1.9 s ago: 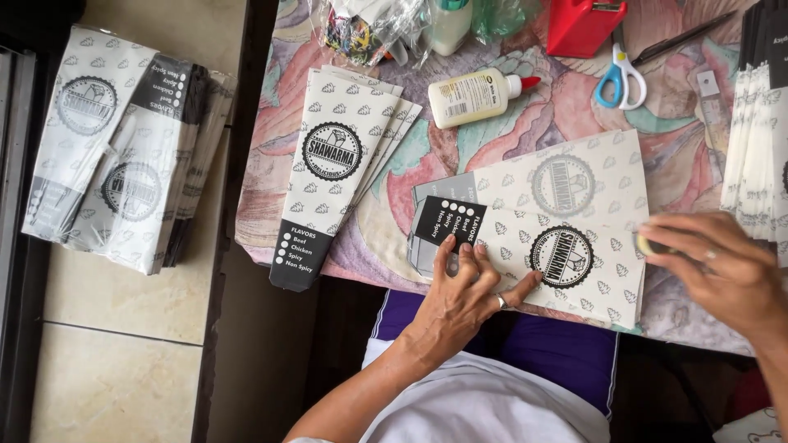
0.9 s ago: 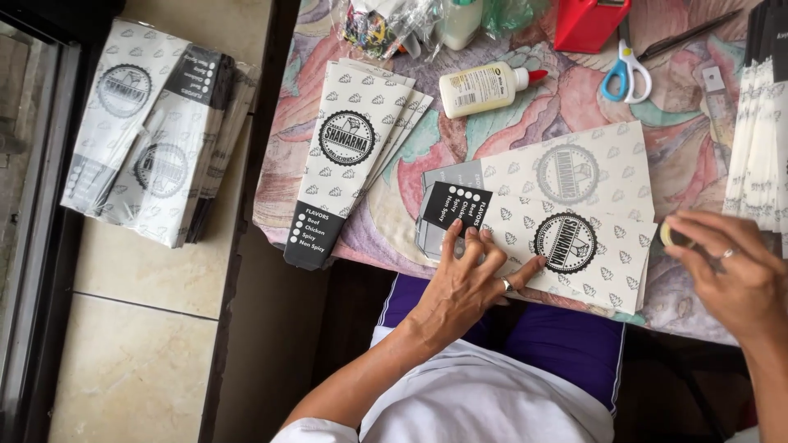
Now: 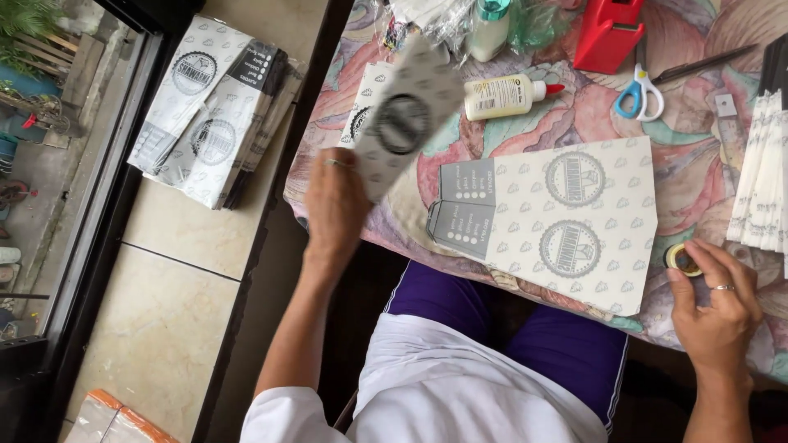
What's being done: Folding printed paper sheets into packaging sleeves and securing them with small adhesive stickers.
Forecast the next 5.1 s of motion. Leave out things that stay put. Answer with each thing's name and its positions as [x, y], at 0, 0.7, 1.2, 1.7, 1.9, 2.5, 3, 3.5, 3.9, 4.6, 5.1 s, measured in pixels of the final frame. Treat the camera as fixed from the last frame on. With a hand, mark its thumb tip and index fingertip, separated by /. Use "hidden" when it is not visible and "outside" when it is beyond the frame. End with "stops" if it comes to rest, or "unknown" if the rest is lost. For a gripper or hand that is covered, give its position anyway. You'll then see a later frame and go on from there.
printed shawarma paper sleeve: [388, 138] [369, 153] stops
left hand: [351, 176]/[348, 162] [368, 197]/[341, 170] [368, 197]/[340, 168] [469, 253]/[469, 228] [474, 256]/[471, 238] [474, 253]/[470, 239] [476, 255]/[469, 239] [474, 254]/[469, 237] [474, 250]/[468, 238] [472, 256]/[469, 241] [474, 244]/[467, 239]
right hand: [673, 266]/[692, 246] [561, 289]/[568, 277] [569, 284]/[569, 277] [572, 276]/[574, 274] [571, 276]/[573, 276] [573, 273]/[575, 277] [574, 275]/[575, 278] [573, 276]/[572, 279] [555, 283]/[567, 281] [565, 269]/[570, 275] [524, 273]/[535, 265]

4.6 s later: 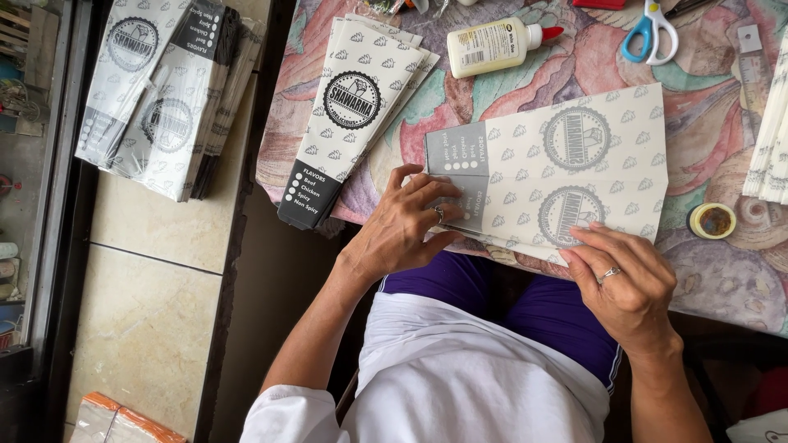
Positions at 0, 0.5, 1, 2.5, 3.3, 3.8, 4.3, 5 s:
left hand: [464, 233]/[460, 217] [465, 221]/[457, 214] [449, 220]/[449, 203] [444, 224]/[441, 217] [446, 211]/[435, 214] [446, 207]/[434, 214] [439, 206]/[433, 202] [446, 240]/[464, 219]
right hand: [566, 241]/[572, 247] [521, 247]/[533, 238] [485, 228]/[489, 226] [485, 234]/[490, 232] [490, 223]/[495, 226] [493, 222]/[498, 224] [494, 223]/[496, 227] [524, 236]/[531, 239]

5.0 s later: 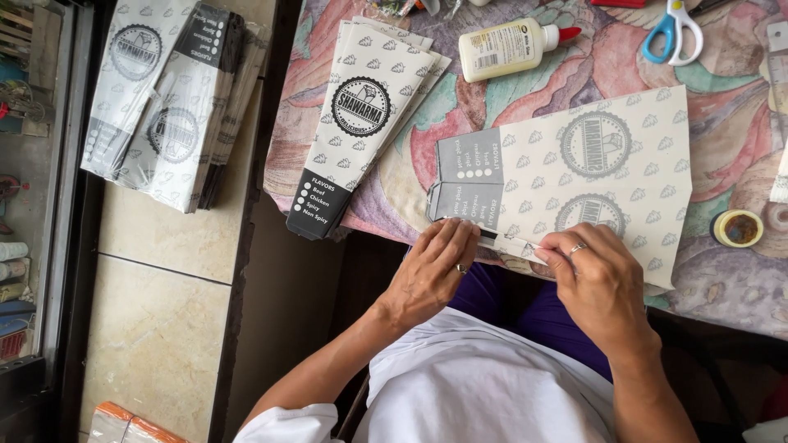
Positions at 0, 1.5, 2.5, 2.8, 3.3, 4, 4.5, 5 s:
small yellow tape roll: [739, 229] [739, 229] [739, 229] [739, 229] [739, 229] [680, 245] [656, 284] [646, 280]
left hand: [458, 251]/[477, 229] [457, 240]/[552, 252] [455, 238]/[563, 256] [469, 246]/[561, 251] [463, 243]/[561, 253] [466, 248]/[560, 249] [469, 253]/[559, 249] [474, 259]/[555, 250]
right hand: [538, 247]/[546, 250] [574, 254]/[582, 257] [597, 262]/[607, 264] [593, 260]/[611, 263] [651, 272]/[660, 275] [654, 247]/[682, 243] [631, 291]/[656, 276] [625, 284]/[645, 269]

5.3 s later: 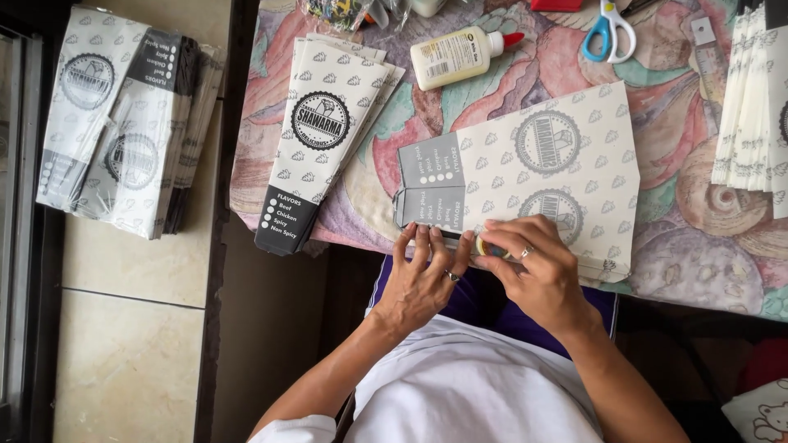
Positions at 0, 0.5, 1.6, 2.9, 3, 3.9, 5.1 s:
small yellow tape roll: [488, 245] [457, 235] hidden [366, 197] stops
left hand: [442, 260]/[471, 236] [467, 264]/[467, 233] [450, 260]/[464, 249] [426, 237]/[418, 248] [426, 235]/[416, 247] [422, 239]/[421, 242] [475, 261]/[460, 235]
right hand: [474, 253]/[481, 237] [445, 237]/[459, 204] [498, 255]/[496, 255] [498, 258]/[497, 252] [498, 254]/[498, 251] [494, 250]/[497, 246] [490, 208]/[498, 238]

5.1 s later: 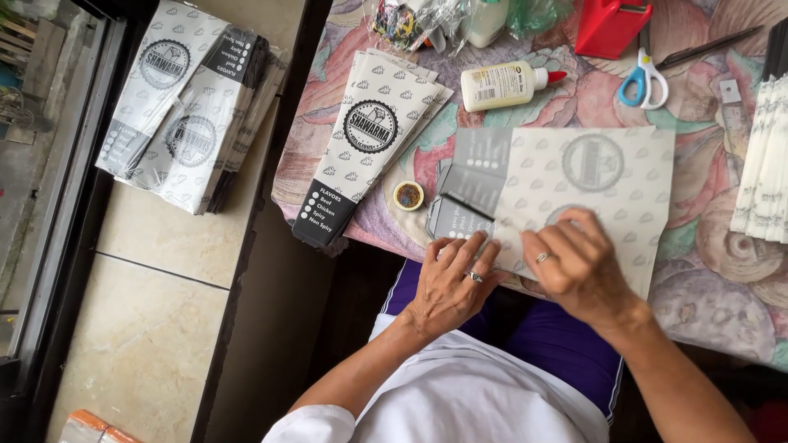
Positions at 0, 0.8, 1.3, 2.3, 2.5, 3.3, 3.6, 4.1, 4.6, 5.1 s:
printed shawarma paper sheet: [557, 203] [552, 208] [555, 231] stops
left hand: [509, 271]/[498, 244] [514, 269]/[505, 235] [515, 269]/[498, 247] [467, 220]/[482, 216] [470, 223]/[478, 217] [484, 219]/[486, 221] [482, 225]/[482, 228] [481, 231]/[503, 228] [510, 309]/[544, 248] [487, 276]/[502, 268]
right hand: [531, 222]/[535, 251] [566, 139]/[572, 138] [533, 250]/[533, 253] [578, 268]/[575, 268] [595, 279]/[591, 276] [601, 275]/[598, 277] [598, 284]/[598, 283] [598, 287]/[587, 281] [616, 289]/[584, 282] [397, 204]/[396, 204]

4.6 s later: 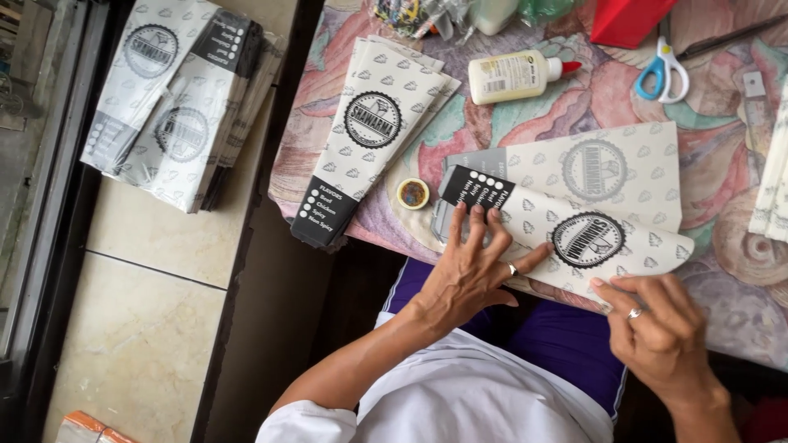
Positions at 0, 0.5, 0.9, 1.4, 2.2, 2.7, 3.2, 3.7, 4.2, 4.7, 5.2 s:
small yellow tape roll: [412, 194] [405, 190] [517, 205] [474, 175] [672, 228] [449, 171] [658, 232] [469, 177] [663, 221] [628, 303] [722, 303]
left hand: [515, 306]/[553, 246] [492, 273]/[507, 264] [494, 260]/[538, 248] [492, 266]/[555, 247] [488, 275]/[547, 251] [493, 274]/[542, 248] [486, 258]/[552, 251] [485, 261]/[552, 251] [515, 302]/[550, 246] [500, 243]/[557, 245] [496, 216]/[553, 217]
right hand: [627, 289]/[594, 281] [401, 198]/[399, 198] [528, 228]/[510, 216] [469, 188]/[465, 169] [664, 241]/[671, 235] [440, 184]/[441, 175] [651, 254]/[659, 239] [467, 193]/[469, 187] [652, 232]/[658, 219] [616, 313]/[626, 302] [697, 297]/[706, 289]

